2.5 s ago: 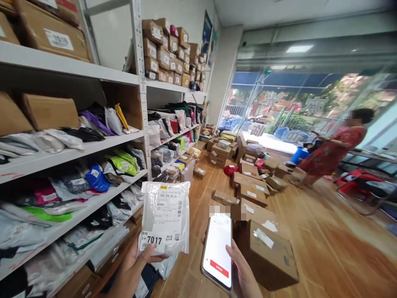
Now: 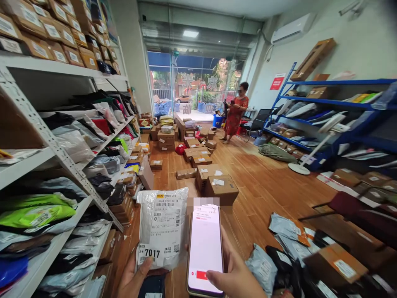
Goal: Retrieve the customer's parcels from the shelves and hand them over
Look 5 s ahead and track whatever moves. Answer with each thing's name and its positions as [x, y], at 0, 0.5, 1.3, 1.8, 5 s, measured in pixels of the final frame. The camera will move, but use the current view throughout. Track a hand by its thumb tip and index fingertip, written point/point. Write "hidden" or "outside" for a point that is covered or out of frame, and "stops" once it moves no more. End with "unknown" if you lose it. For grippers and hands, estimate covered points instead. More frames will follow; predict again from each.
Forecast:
white plastic parcel labeled 7017: [161, 228] [200, 202] [262, 165] [261, 147] hidden
smartphone: [206, 249] [245, 221] [300, 173] [288, 148] [257, 115]
left hand: [150, 252]/[142, 235] [197, 215]/[189, 210] [264, 168]/[253, 170] [259, 148]/[253, 151] unknown
right hand: [204, 274]/[209, 221] [250, 242]/[241, 202] [307, 175]/[293, 170] [289, 148]/[287, 147] [259, 113]/[256, 115]

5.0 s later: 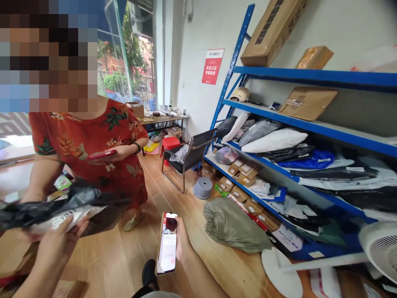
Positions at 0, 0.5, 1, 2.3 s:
smartphone: [167, 243] [153, 209] [142, 194] [144, 189]
right hand: [176, 213]/[167, 225] [161, 188]/[151, 197] unknown

